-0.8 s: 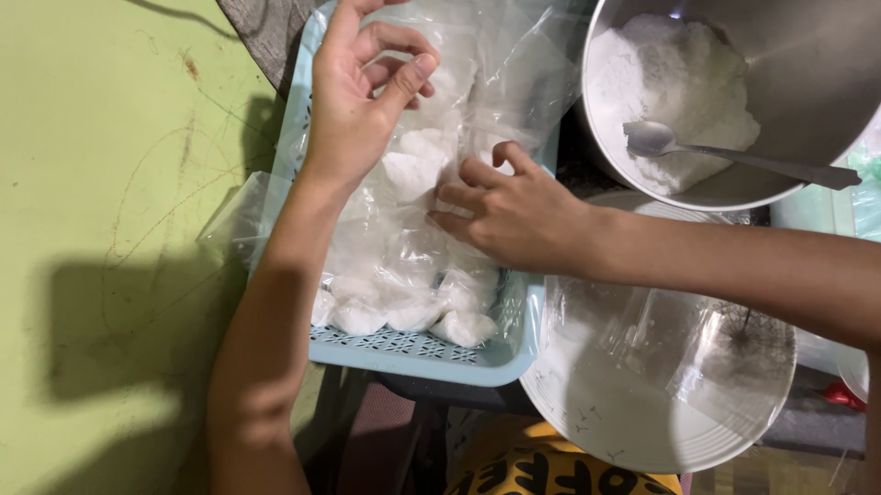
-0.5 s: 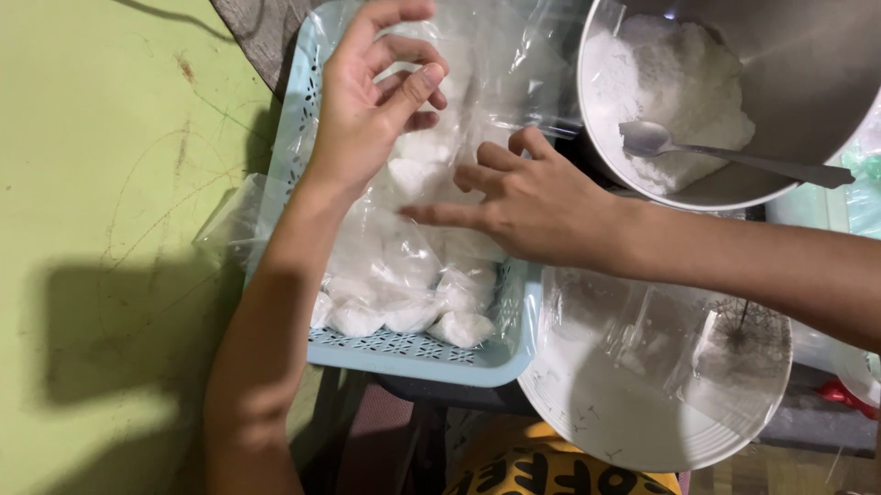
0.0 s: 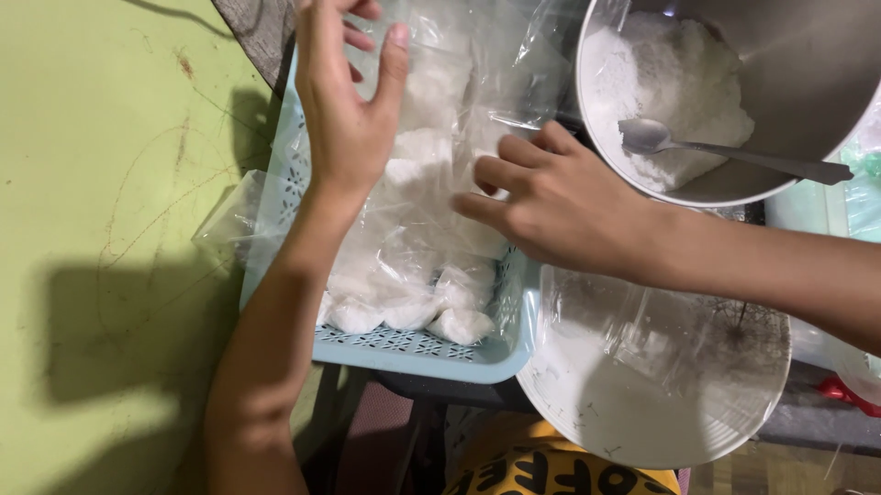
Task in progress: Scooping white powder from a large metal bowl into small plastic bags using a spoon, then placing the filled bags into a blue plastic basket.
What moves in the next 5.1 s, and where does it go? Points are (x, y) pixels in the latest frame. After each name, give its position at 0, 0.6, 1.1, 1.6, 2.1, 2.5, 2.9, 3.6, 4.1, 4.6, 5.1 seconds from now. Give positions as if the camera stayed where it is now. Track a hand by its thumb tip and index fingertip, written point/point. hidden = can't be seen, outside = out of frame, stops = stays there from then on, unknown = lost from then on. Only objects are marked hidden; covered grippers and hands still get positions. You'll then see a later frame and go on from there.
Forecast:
small crinkled clear plastic bag: hidden (559, 289) (557, 306) (491, 242) (479, 260) (455, 258) (429, 265) (473, 229) (502, 176) (566, 122) (566, 122)
empty clear plastic bag: (651, 327) (651, 327) (651, 327) (651, 327) (651, 327) (651, 327) (651, 327) (651, 327) (651, 327) (651, 327) (669, 322)
left hand: (399, 30)/outside (569, 174)/(585, 145) (609, 168)/(626, 144) (541, 188)/(551, 144) (489, 238)/(465, 267) (479, 217)/(474, 178) (492, 125)/(479, 104) (445, 37)/(447, 56) (491, 260)/(502, 267) (549, 210)/(537, 214) (652, 284)/(652, 280)
right hand: (489, 204)/(463, 198) (568, 284)/(544, 259) (558, 329)/(550, 303) (530, 230)/(528, 213) (495, 304)/(498, 241) (475, 313)/(456, 265) (450, 334)/(417, 289) (500, 220)/(475, 234) (504, 195)/(477, 175) (628, 244)/(630, 239) (652, 300)/(669, 277)

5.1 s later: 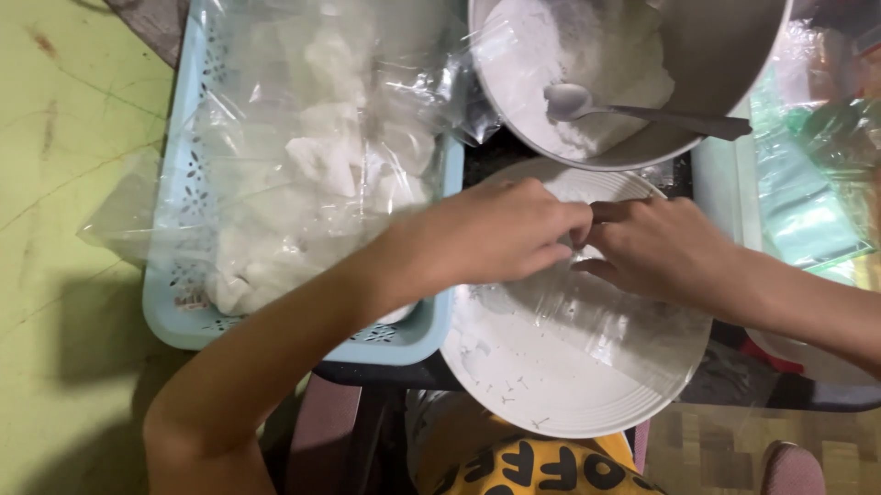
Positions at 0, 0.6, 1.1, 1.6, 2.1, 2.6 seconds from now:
empty clear plastic bag: (581, 292) (576, 292) (579, 287) (575, 271) (565, 266) (552, 270)
left hand: (561, 255)/(565, 251) (546, 266)/(562, 205) (566, 239)/(561, 214) (573, 227)/(582, 179) (540, 251)/(556, 226) (524, 255)/(557, 255)
right hand: (579, 270)/(597, 246) (575, 278)/(578, 256) (572, 281)/(574, 266) (566, 238)/(554, 224) (592, 268)/(563, 222) (583, 221)/(584, 183)

